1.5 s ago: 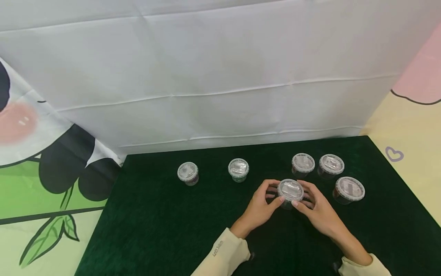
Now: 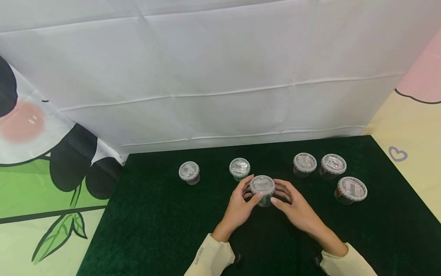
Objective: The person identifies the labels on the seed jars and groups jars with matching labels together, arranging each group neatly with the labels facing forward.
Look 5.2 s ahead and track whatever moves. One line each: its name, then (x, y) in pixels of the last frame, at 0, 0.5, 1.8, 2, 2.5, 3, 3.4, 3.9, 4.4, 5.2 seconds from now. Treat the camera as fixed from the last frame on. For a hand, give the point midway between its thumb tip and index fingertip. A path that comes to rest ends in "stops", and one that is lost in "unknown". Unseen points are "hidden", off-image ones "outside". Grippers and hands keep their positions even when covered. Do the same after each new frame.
seed jar with teal label: (263, 189) (261, 191) (261, 194) (261, 193) (262, 196) stops

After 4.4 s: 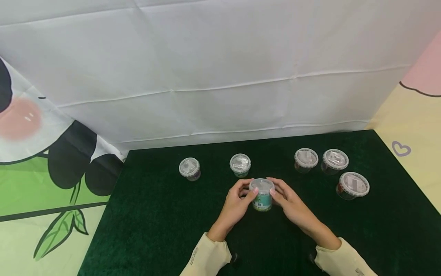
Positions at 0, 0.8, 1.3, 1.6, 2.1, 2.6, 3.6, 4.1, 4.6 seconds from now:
seed jar with teal label: (262, 195) (261, 194) (260, 192) (263, 187) (266, 180) (266, 172) (263, 165) stops
left hand: (249, 183) (247, 182) (249, 182) (252, 180) (256, 176) (256, 169) (252, 163) stops
right hand: (263, 183) (262, 182) (261, 181) (263, 181) (266, 176) (265, 168) (260, 161) stops

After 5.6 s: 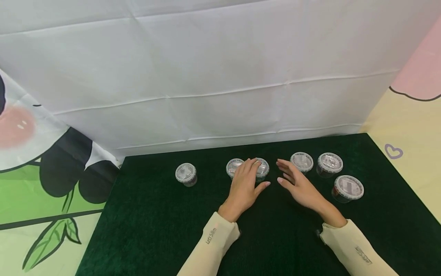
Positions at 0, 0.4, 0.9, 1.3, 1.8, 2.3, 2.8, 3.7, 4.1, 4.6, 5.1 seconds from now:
left hand: (259, 171) (267, 174) (276, 175) (280, 175) (283, 172) (285, 168) (285, 167) (288, 164) (288, 163) (289, 166) (287, 167)
right hand: (272, 168) (280, 170) (291, 174) (298, 173) (301, 173) (304, 172) unknown

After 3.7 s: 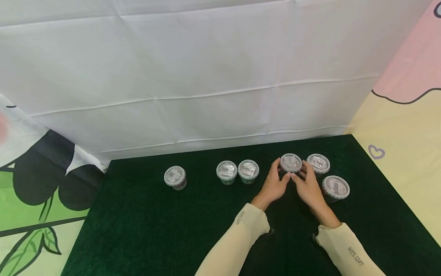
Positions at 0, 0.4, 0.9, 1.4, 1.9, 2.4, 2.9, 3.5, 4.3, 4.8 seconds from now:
seed jar with red label: (290, 166) (291, 166) (291, 168) (290, 171) (286, 175) (274, 180) (262, 187) (253, 191) (248, 197) (243, 197)
left hand: (277, 165) (277, 164) (278, 167) (277, 169) (273, 172) (264, 175) (253, 180) (244, 184) (237, 187) (232, 188)
right hand: (292, 166) (291, 166) (292, 167) (290, 168) (285, 172) (274, 175) unknown

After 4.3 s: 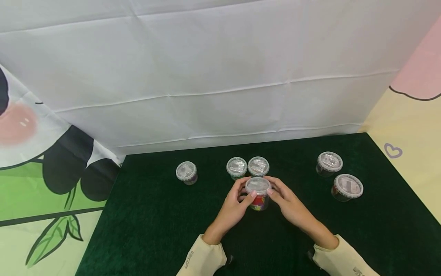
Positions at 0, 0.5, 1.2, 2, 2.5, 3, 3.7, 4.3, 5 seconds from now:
seed jar with red label: (258, 193) (252, 193) (252, 194) (254, 197) (253, 196) (255, 198) (252, 198) (253, 199) (254, 201)
right hand: (260, 182) (257, 184) (253, 185) stops

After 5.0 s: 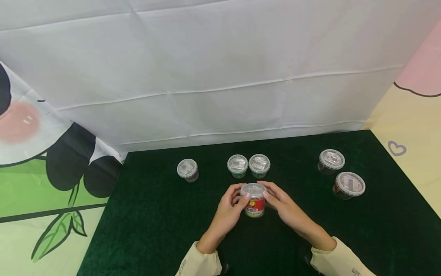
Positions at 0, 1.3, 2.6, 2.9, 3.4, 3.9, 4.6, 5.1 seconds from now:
seed jar with red label: (254, 199) (251, 199) (224, 188) (219, 185) (214, 180) (210, 175) (208, 172) (205, 178)
left hand: (242, 188) (240, 189) (213, 184) (209, 182) (203, 177) (200, 173) (198, 170) (194, 175)
right hand: (254, 185) (251, 188) (222, 184) (216, 181) (211, 176) (207, 171) (205, 169) (201, 174)

